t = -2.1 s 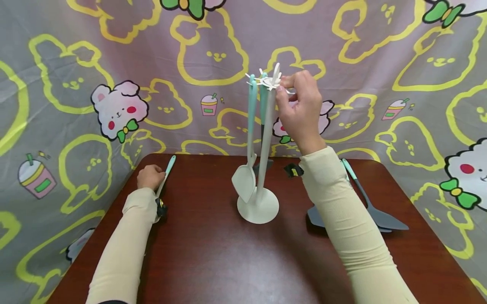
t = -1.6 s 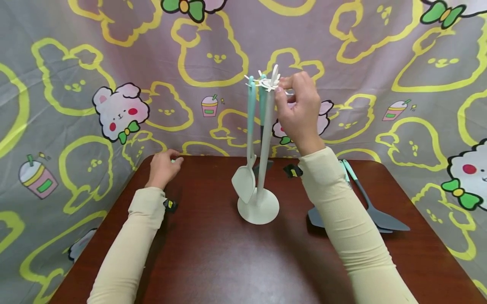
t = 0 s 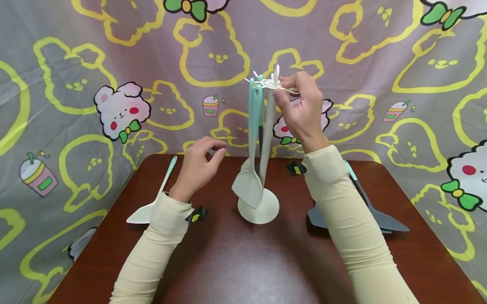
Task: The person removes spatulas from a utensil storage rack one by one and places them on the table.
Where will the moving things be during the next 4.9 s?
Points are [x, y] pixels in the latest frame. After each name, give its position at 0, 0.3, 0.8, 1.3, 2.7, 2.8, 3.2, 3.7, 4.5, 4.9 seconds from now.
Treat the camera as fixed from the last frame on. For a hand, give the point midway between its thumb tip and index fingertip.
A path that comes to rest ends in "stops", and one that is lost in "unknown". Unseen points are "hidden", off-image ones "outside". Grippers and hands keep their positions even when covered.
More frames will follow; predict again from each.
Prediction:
left hand: [225, 149] [233, 153] [241, 151] [251, 147] [259, 148] [258, 148] [255, 149] stops

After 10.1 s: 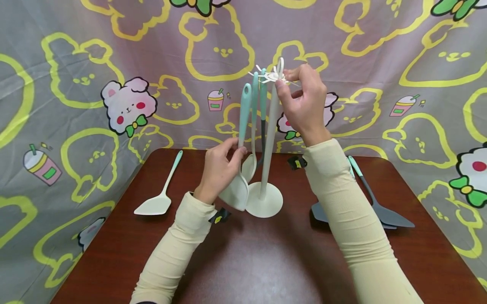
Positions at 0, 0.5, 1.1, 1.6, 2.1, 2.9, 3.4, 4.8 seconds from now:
white spatula with mint handle: [240, 150] [228, 154] [213, 159] [207, 161] [203, 166] [197, 172] [194, 174] [190, 177]
left hand: [244, 147] [232, 149] [217, 153] [210, 153] [207, 157] [200, 164] [197, 164] [192, 167]

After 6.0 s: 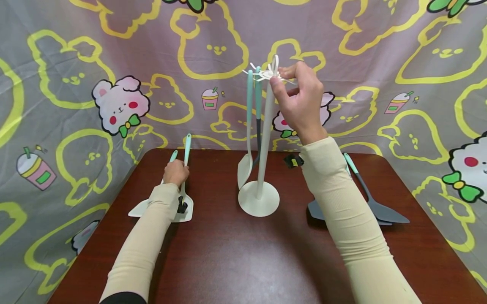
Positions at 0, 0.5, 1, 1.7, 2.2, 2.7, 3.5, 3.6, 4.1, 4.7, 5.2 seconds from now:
left hand: [186, 169] [186, 172] [183, 177] [183, 178] [182, 178] [181, 179] [201, 148] [205, 147] [224, 148] [241, 141] [253, 137]

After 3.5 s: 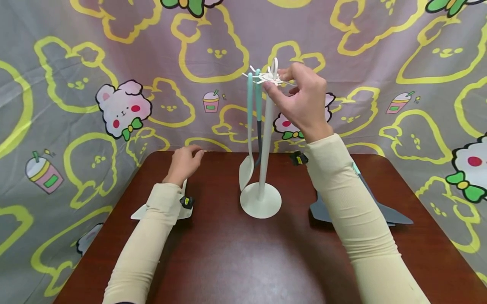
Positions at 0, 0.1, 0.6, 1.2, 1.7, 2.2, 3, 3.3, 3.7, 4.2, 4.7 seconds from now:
left hand: [202, 150] [206, 149] [225, 150] [241, 142] [253, 138] [257, 143] [258, 148] [257, 147] stops
right hand: [275, 82] [276, 82] [279, 77] [282, 78] [284, 78] [284, 78] [278, 77] [277, 79] [272, 83] [278, 82] [275, 80]

